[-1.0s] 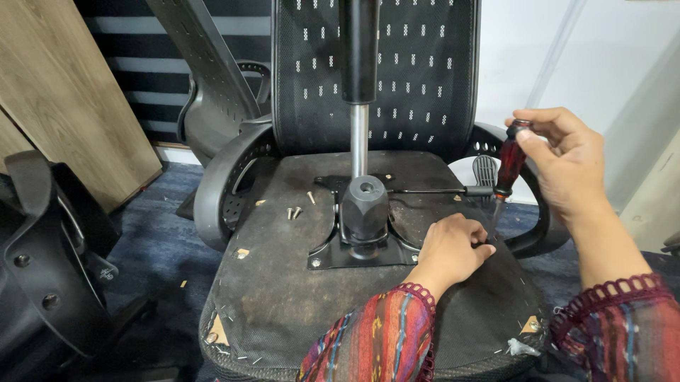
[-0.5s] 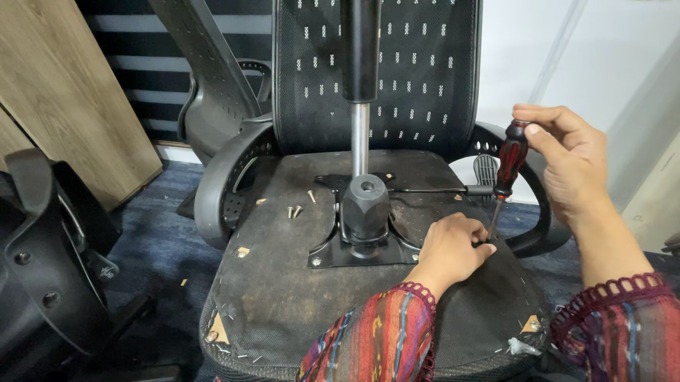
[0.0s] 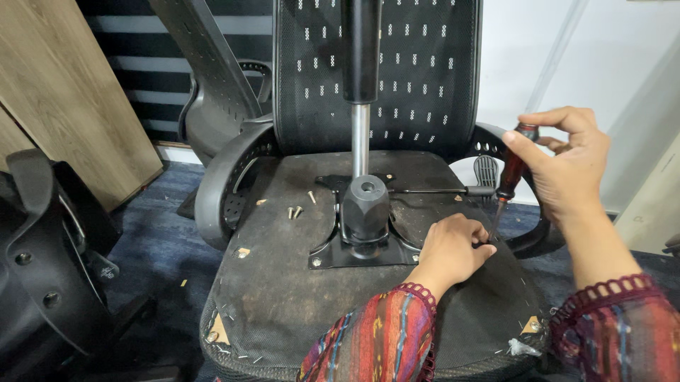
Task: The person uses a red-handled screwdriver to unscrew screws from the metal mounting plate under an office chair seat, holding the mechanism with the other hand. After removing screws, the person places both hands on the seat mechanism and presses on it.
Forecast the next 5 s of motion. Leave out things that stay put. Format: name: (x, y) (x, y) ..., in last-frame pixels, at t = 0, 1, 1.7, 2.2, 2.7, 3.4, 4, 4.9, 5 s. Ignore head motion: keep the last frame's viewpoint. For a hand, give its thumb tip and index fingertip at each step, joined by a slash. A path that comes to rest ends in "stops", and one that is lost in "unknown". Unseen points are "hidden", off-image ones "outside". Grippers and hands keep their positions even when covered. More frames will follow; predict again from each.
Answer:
red-handled screwdriver: (509, 181) (517, 182) (516, 183) (513, 181) (505, 180) (505, 180) (510, 180) (511, 163) (500, 151)
left hand: (493, 249)/(482, 241) (493, 250)/(481, 242) (492, 249)/(481, 242) (492, 249)/(481, 242) (493, 249)/(481, 242) (491, 247)/(481, 241) (491, 249)/(481, 242) (466, 214)/(458, 206) (467, 204)/(461, 198)
right hand: (511, 139)/(527, 127) (521, 130)/(538, 125) (516, 133)/(541, 128) (517, 139)/(533, 123) (522, 136)/(513, 123) (510, 140)/(519, 122) (512, 146)/(525, 126) (518, 143)/(541, 99) (510, 134)/(537, 82)

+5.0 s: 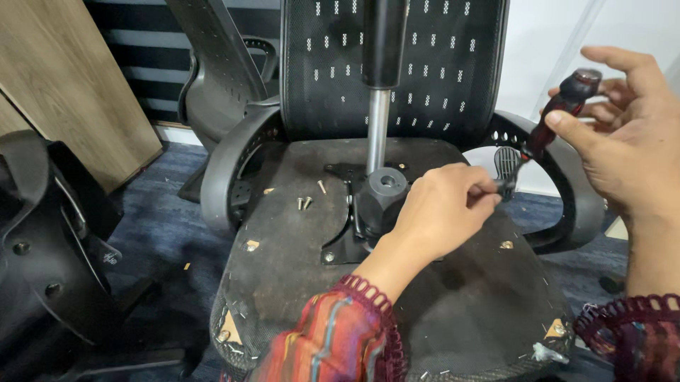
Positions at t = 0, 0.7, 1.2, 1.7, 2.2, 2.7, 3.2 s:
red-handled screwdriver: (540, 138) (423, 165) (404, 160) (410, 165) (405, 155) stops
left hand: (498, 196)/(489, 189) (340, 171)/(329, 158) (346, 180)/(336, 171) (349, 183)/(338, 175) (349, 184)/(337, 169) (349, 183)/(338, 158) (347, 183)/(334, 160)
right hand: (552, 120)/(591, 60) (423, 176)/(444, 174) (410, 186)/(422, 178) (413, 178)/(425, 178) (401, 163)/(420, 128) (407, 175)/(420, 131) (418, 181)/(421, 132)

